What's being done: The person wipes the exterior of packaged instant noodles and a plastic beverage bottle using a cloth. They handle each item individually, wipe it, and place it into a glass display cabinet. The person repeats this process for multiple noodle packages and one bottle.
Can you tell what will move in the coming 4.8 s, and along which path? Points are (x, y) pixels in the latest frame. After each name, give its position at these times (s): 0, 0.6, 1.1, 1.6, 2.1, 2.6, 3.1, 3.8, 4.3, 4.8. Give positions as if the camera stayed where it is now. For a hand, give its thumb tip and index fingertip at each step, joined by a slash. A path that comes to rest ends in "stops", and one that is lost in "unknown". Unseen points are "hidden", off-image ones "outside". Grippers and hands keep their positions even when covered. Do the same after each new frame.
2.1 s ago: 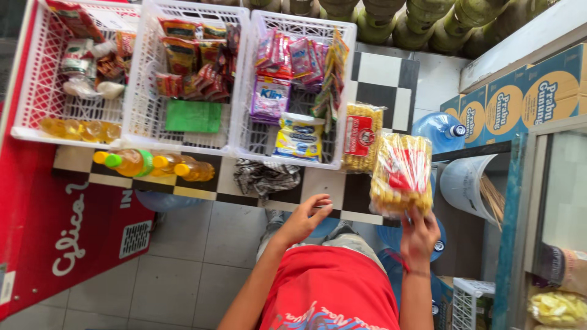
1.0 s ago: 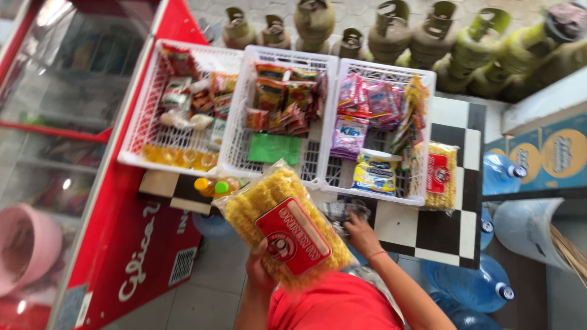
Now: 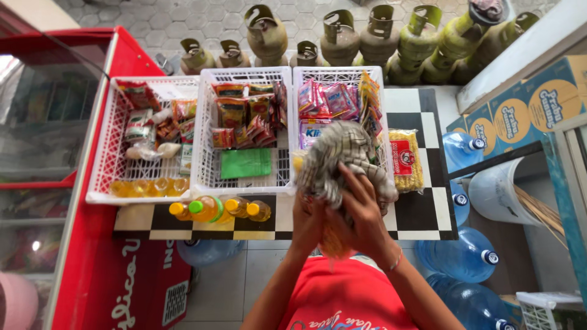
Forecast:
yellow noodle pack with red label: (332, 234) (335, 227) (342, 238) (306, 170) (330, 157) (350, 196) (362, 173) (347, 216) (336, 215) (306, 202)
black-and-white checked cloth: (341, 165) (338, 168) (336, 173) (315, 206) (321, 178) (397, 175) (392, 202) (405, 205) (391, 141) (321, 171)
left hand: (325, 198)/(319, 184) (317, 205)/(324, 196) (321, 209)/(333, 197) (289, 195)/(299, 185) (306, 198)/(308, 178) (325, 207)/(330, 192) (350, 224)/(353, 184) (325, 198)/(334, 182) (323, 199)/(325, 185) (304, 195)/(309, 182)
right hand: (332, 209)/(334, 184) (341, 206)/(345, 183) (345, 206)/(347, 179) (316, 242)/(320, 217) (313, 233)/(314, 216) (392, 186)/(383, 170) (354, 246)/(368, 195) (389, 211)/(397, 190) (395, 136)/(403, 126) (310, 230)/(315, 202)

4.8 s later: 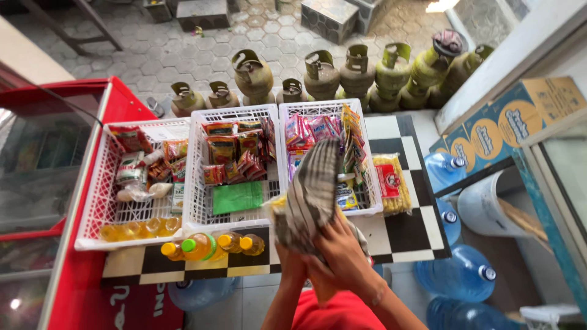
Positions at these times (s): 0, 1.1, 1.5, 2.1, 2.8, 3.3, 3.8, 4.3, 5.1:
yellow noodle pack with red label: (298, 229) (330, 237) (293, 193) (332, 232) (345, 254) (320, 210) (328, 229) (333, 204) (301, 224)
black-and-white checked cloth: (312, 197) (359, 204) (342, 244) (361, 236) (368, 206) (352, 240) (372, 268) (358, 256) (348, 243)
left hand: (296, 222)/(300, 209) (332, 234)/(330, 218) (269, 201)/(273, 191) (329, 231)/(339, 223) (336, 229)/(341, 217) (302, 217)/(313, 209) (299, 199)/(313, 202) (350, 244)/(328, 186) (284, 244)/(303, 232)
right hand: (304, 256)/(308, 228) (341, 229)/(342, 215) (330, 282)/(329, 279) (345, 179)/(366, 177) (353, 205)/(357, 181) (350, 228)/(357, 200) (368, 260)/(354, 236) (351, 263)/(361, 230) (349, 246)/(342, 234)

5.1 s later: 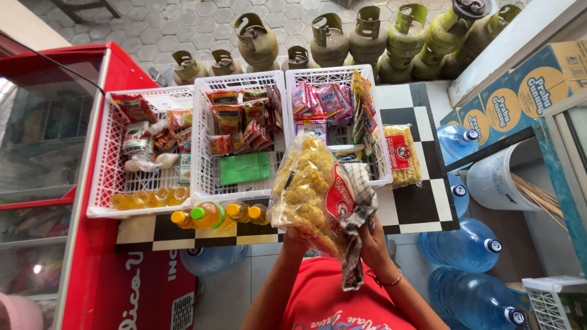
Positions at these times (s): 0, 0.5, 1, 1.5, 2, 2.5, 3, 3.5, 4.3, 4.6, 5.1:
yellow noodle pack with red label: (310, 197) (330, 214) (364, 223) (363, 260) (353, 257) (318, 240) (320, 239) (333, 198) (337, 195) (294, 151) (351, 184)
black-and-white checked cloth: (358, 215) (366, 212) (391, 247) (397, 255) (383, 251) (348, 258) (356, 275) (365, 208) (368, 154) (319, 191) (376, 235)
left hand: (293, 216)/(312, 204) (328, 220)/(346, 207) (380, 267)/(351, 199) (369, 290)/(364, 246) (366, 299)/(343, 238) (298, 269)/(301, 218) (291, 212)/(315, 207) (335, 222)/(320, 185) (341, 198)/(329, 173) (275, 180)/(282, 161) (339, 205)/(315, 167)
right hand: (359, 218)/(352, 206) (347, 253)/(357, 215) (388, 237)/(374, 225) (398, 263)/(387, 242) (399, 263)/(375, 239) (335, 250)/(340, 231) (342, 245)/(349, 220) (371, 190)/(358, 186) (356, 174)/(360, 144) (312, 235)/(313, 199) (382, 190)/(359, 175)

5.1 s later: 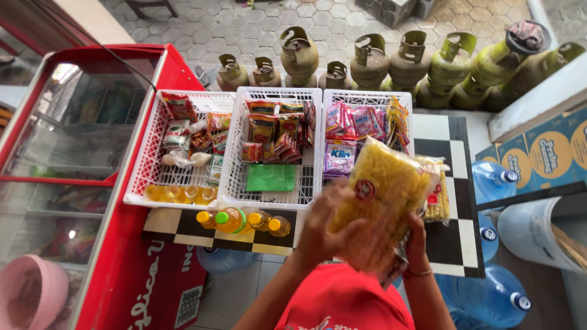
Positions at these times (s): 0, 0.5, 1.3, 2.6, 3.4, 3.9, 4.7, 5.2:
yellow noodle pack with red label: (381, 206) (349, 221) (297, 209) (296, 192) (331, 223) (302, 177) (334, 182) (337, 224)
black-and-white checked cloth: (400, 261) (391, 192) (287, 197) (334, 262) (357, 170) (289, 259) (349, 256) (389, 236)
left hand: (367, 226)/(348, 186) (329, 216)/(333, 197) (292, 205)/(295, 194) (291, 222)/(289, 214) (318, 223)/(345, 226) (287, 221)/(297, 209) (340, 227)/(306, 179) (326, 233)/(323, 206)
right hand: (411, 217)/(388, 198) (384, 209)/(394, 188) (305, 228)/(298, 197) (355, 232)/(340, 217) (348, 170)/(343, 162) (312, 289)/(298, 261) (355, 232)/(347, 209) (370, 232)/(371, 189)

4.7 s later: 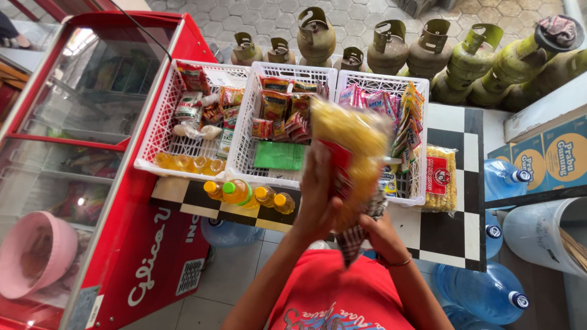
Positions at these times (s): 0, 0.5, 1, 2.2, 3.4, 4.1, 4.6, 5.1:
yellow noodle pack with red label: (349, 160) (347, 202) (314, 197) (294, 224) outside outside outside outside
black-and-white checked cloth: (358, 231) (398, 211) (333, 169) (349, 207) (306, 214) stops
left hand: (352, 200)/(323, 150) (335, 209)/(334, 185) (319, 199)/(313, 178) (286, 235)/(281, 214) outside outside outside outside
right hand: (362, 213)/(357, 192) (380, 212)/(385, 171) (339, 212)/(335, 198) (352, 222)/(336, 217) outside outside outside outside

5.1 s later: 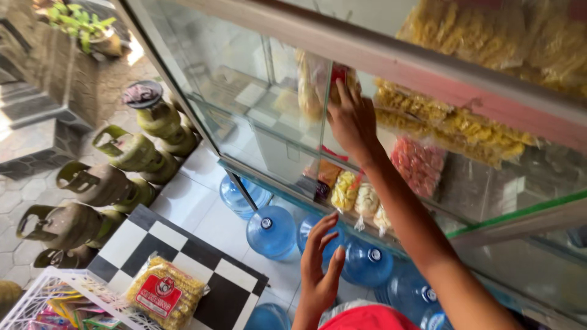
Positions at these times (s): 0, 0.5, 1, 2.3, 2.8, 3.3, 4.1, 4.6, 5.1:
yellow noodle pack with red label: (326, 82) (348, 84) hidden hidden hidden hidden hidden hidden hidden
yellow noodle pack with red label: (164, 292) (164, 292) (164, 292) (145, 317) outside outside outside outside outside
left hand: (343, 250)/(335, 221) (301, 280)/(296, 257) outside outside outside outside outside outside outside
right hand: (330, 114)/(321, 93) (342, 86)/(356, 68) (303, 231)/(303, 229) outside outside outside outside outside outside

